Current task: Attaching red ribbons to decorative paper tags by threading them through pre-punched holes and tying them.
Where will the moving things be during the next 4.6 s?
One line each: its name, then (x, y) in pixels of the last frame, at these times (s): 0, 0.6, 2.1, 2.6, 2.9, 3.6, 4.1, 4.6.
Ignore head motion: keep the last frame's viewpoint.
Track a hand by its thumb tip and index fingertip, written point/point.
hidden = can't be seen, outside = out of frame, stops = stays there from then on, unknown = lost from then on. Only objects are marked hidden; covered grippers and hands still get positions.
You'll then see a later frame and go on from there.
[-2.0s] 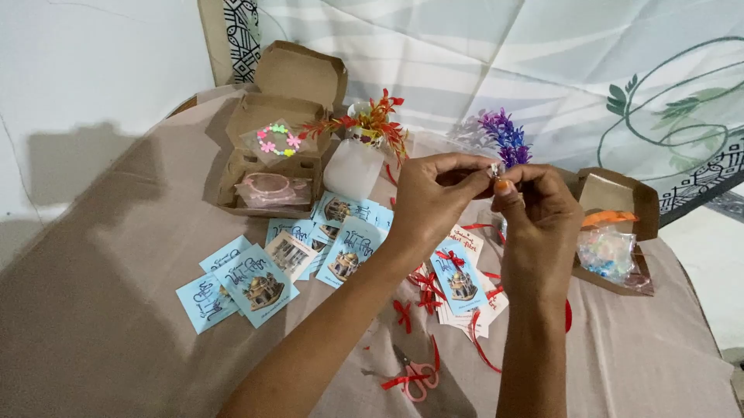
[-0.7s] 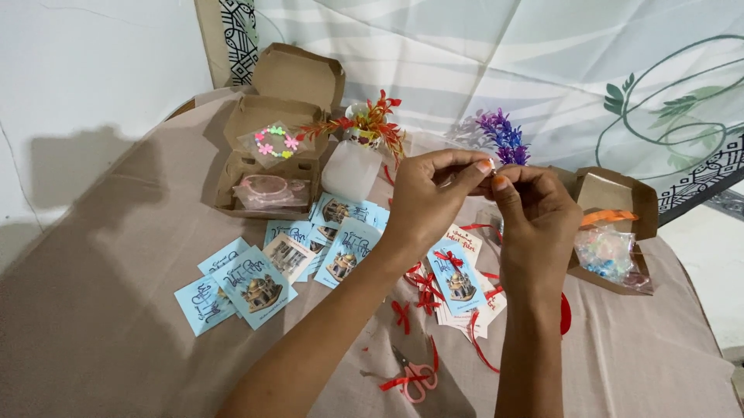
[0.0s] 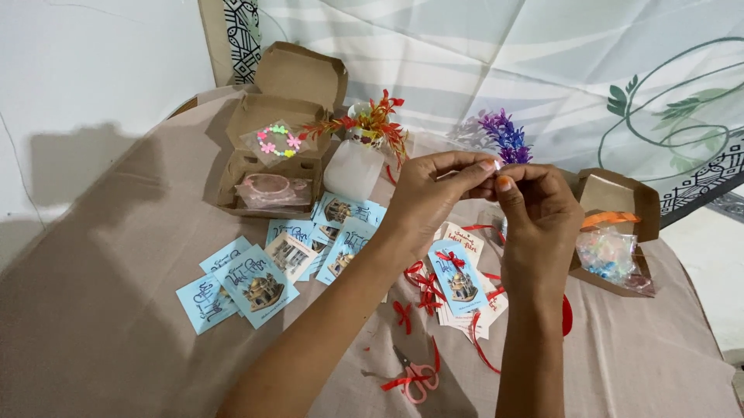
small metal threading pin: (498, 168) (499, 168) (480, 183) (489, 185) (492, 185) (497, 193) (498, 202) (497, 205)
left hand: (495, 164)/(496, 160) (500, 166)/(498, 157) (478, 166)/(480, 163) (491, 172)/(490, 167) (501, 175)/(499, 168) (494, 186)/(488, 165) (447, 268)/(449, 252) (451, 234)/(453, 236)
right hand: (503, 172)/(497, 172) (499, 174)/(494, 172) (482, 195)/(480, 191) (495, 193)/(497, 184) (497, 194)/(497, 184) (501, 199)/(500, 194) (507, 216)/(502, 209) (510, 217)/(504, 210)

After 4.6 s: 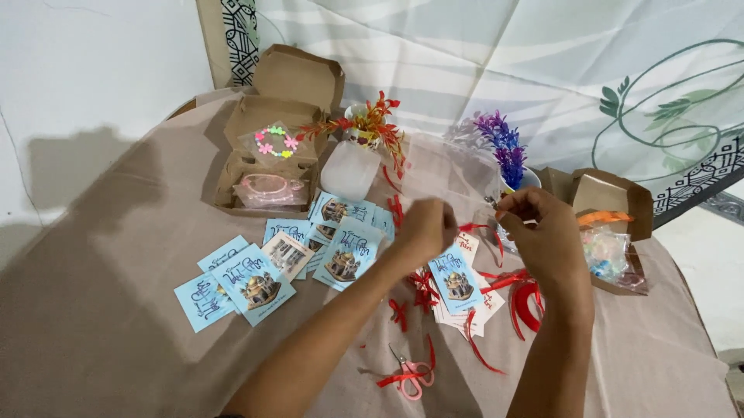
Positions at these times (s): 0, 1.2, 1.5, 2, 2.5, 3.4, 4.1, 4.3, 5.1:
small metal threading pin: (492, 203) (477, 181) (478, 181) (476, 179) (474, 175) (476, 179) (476, 177) (478, 177) (483, 173)
red ribbon bow: hidden (475, 163) (480, 167) (485, 174) (480, 170) (484, 180) stops
left hand: (447, 233)/(450, 235) (467, 176)/(474, 164) (469, 180)/(476, 169) (469, 184)/(468, 172) (468, 180)/(466, 168) (470, 187)/(469, 168) (472, 188)/(474, 166) stops
right hand: (504, 215)/(498, 208) (486, 195)/(483, 186) (487, 192)/(483, 183) (487, 194)/(484, 181) (482, 192)/(477, 175) (493, 187)/(485, 180) (486, 187)/(484, 177) (490, 187)/(488, 179) (495, 189)/(497, 181)

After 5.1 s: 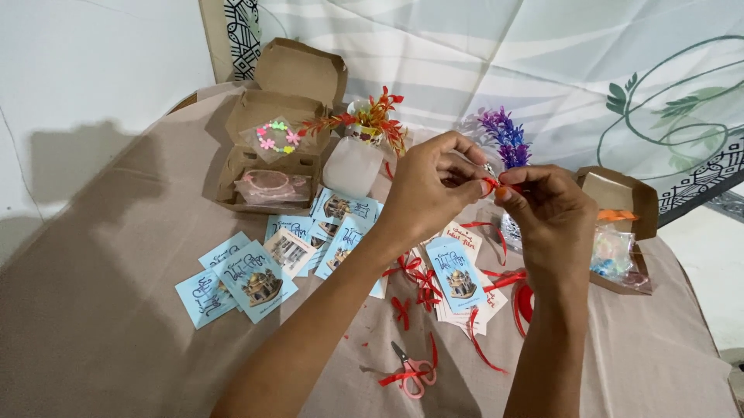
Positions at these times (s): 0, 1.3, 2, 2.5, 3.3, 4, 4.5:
red ribbon bow: (491, 183) (500, 179) (506, 179) (495, 184) (498, 190) (502, 212) (493, 204)
left hand: (481, 186)/(483, 163) (494, 181)/(483, 162) (494, 179)/(488, 159) (494, 176)/(488, 162) (491, 184)/(492, 181) (487, 204)/(499, 206) (490, 192)/(496, 189)

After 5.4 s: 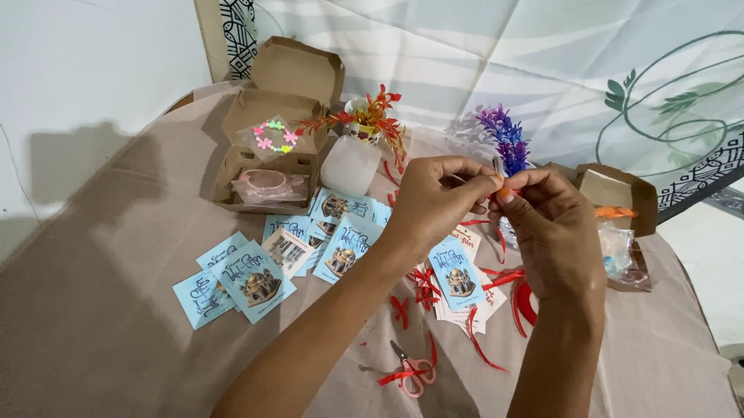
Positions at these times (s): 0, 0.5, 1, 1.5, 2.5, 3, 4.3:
small metal threading pin: (499, 168) (493, 171) (492, 177) (505, 183) (486, 189) (482, 192) (511, 168)
red ribbon bow: (494, 197) (494, 198) (489, 201) (497, 205) (486, 214) (488, 214) (505, 193)
blue paper tag with mosque print: (456, 274) (456, 274) (456, 274) (456, 274) (459, 279) (475, 228) (502, 193)
left hand: (495, 182)/(497, 181) (496, 180)/(492, 175) (487, 184)/(492, 182) (489, 188)/(490, 178) (441, 255)/(435, 238) (447, 232)/(452, 219) (483, 180)/(495, 149)
right hand: (502, 194)/(505, 185) (497, 198)/(501, 189) (499, 193)/(491, 187) (512, 191)/(502, 192) (499, 200)/(488, 196) (499, 202)/(486, 197) (524, 178)/(512, 174)

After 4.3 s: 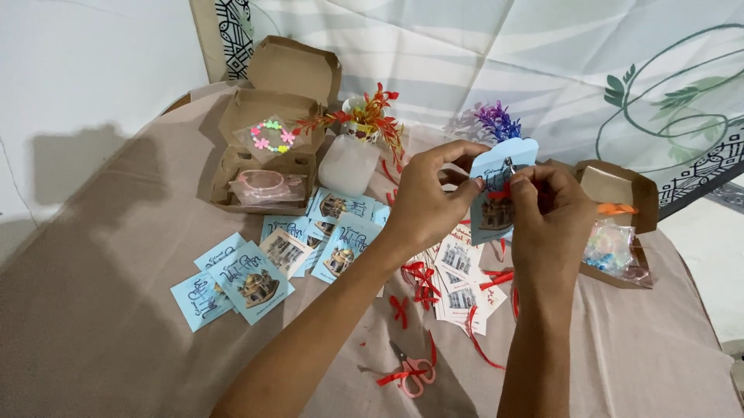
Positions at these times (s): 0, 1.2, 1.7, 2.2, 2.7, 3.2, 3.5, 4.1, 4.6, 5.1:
small metal threading pin: (509, 166) hidden hidden hidden hidden hidden hidden hidden hidden (470, 156)
red ribbon bow: (503, 192) (491, 187) (482, 189) (482, 195) (500, 177) (505, 168) (506, 168) (516, 158) stops
blue paper tag with mosque print: (500, 192) (486, 199) (474, 203) (479, 217) (489, 211) (485, 203) (485, 200) (494, 201) stops
left hand: (481, 178)/(493, 147) (483, 164)/(491, 153) (482, 170)/(488, 160) (487, 172)/(489, 163) (489, 170)/(495, 164) (487, 166)/(494, 158) (489, 165)/(495, 159) (498, 168)/(503, 161) stops
right hand: (522, 176)/(510, 172) (510, 173)/(512, 174) (501, 186)/(499, 175) (501, 178)/(503, 174) (513, 184)/(525, 176) (491, 184)/(504, 175) (501, 175)/(507, 176) (514, 175)/(508, 175) (512, 191)/(503, 187) (512, 181)/(511, 178)

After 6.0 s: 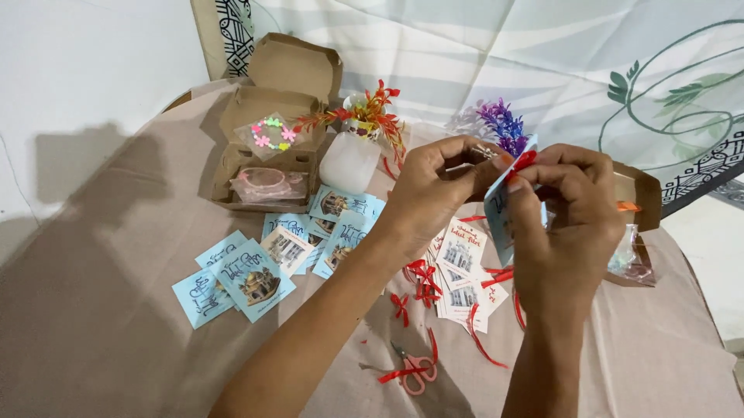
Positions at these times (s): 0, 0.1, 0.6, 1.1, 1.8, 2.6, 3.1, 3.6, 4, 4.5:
small metal threading pin: (484, 152) (485, 152) (492, 155) (497, 158) (497, 154) (520, 129) (523, 132) (525, 134) (528, 137) hidden
red ribbon bow: (521, 165) (522, 165) (528, 174) (520, 185) (517, 188) (537, 167) (531, 171) stops
blue paper tag with mosque print: (506, 204) (507, 206) (514, 218) (514, 233) (489, 227) (501, 205) (501, 206) (501, 209) (504, 210) (505, 215)
left hand: (507, 160)/(505, 164) (509, 160)/(509, 167) (503, 169)/(511, 167) (507, 175)/(507, 177) (499, 189)/(508, 165) (525, 175)/(518, 125) (521, 173)/(524, 125) (518, 173)/(521, 125) (521, 179)/(531, 132) (527, 180)/(527, 149)
right hand: (520, 177)/(514, 176) (521, 179)/(516, 182) (541, 181)/(559, 170) (538, 178)/(541, 175) (528, 186)/(544, 180) (536, 173)/(553, 167) (532, 172)/(550, 174) (531, 172)/(551, 173) (535, 168)/(554, 169) (542, 167)/(557, 171)

